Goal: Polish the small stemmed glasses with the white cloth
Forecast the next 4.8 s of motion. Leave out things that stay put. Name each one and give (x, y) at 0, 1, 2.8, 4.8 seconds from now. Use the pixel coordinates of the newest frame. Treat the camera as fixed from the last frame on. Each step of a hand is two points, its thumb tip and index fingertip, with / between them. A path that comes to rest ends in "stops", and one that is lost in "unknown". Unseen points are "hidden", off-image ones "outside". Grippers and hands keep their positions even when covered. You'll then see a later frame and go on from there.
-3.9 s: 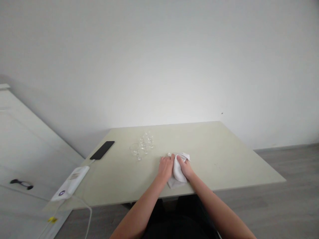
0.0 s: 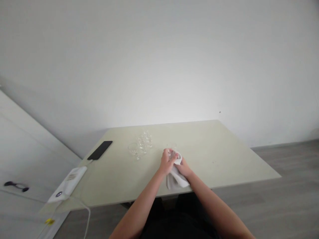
white cloth: (176, 174) (178, 178) hidden (175, 167)
small clear stemmed glass: (171, 155) (170, 154) (181, 136) (195, 136)
left hand: (176, 155)/(172, 151) (173, 154)/(173, 151) (187, 137)/(181, 132) (142, 152)/(120, 152)
right hand: (172, 161)/(171, 156) (171, 164)/(171, 164) unknown

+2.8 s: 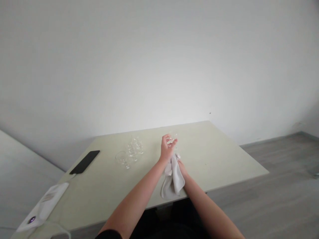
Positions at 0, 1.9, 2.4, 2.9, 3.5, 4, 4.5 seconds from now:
white cloth: hidden (167, 174) (168, 176) (165, 182) stops
small clear stemmed glass: (171, 141) (186, 140) stops
small clear stemmed glass: (121, 159) (121, 159) (121, 162) (158, 168) (159, 167) (160, 167) (159, 170)
left hand: (177, 141)/(171, 137) (131, 161)/(106, 164) (128, 161)/(121, 161) (160, 170)/(160, 168) (161, 169)/(161, 168) (160, 172)/(161, 168) (159, 173)/(160, 172)

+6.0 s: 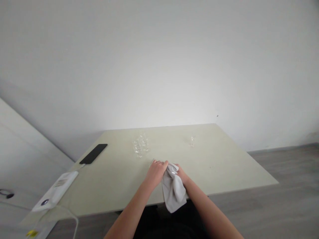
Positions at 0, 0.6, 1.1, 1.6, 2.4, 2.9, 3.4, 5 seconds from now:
white cloth: (173, 188) (173, 189) (173, 189) (172, 179) (170, 185) (177, 185) (177, 186) hidden
small clear stemmed glass: (166, 167) (167, 171) (164, 172) (159, 159) (161, 160) (164, 162) (163, 162) (193, 144)
left hand: (164, 167)/(167, 167) (162, 172)/(167, 169) (161, 173)/(165, 168) (166, 163)/(162, 160) (163, 161)/(162, 157) (162, 163)/(165, 158) (164, 166)/(165, 158) (200, 151)/(194, 141)
right hand: (167, 172)/(170, 174) (167, 174)/(171, 175) (167, 174)/(168, 174) (169, 170)/(167, 166) (167, 171)/(167, 172) (169, 169)/(168, 171) (170, 171)/(170, 173) unknown

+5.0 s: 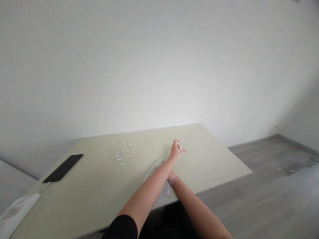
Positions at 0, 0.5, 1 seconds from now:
left hand: (186, 152)/(179, 142) (188, 149)/(180, 143) (152, 159)/(140, 153)

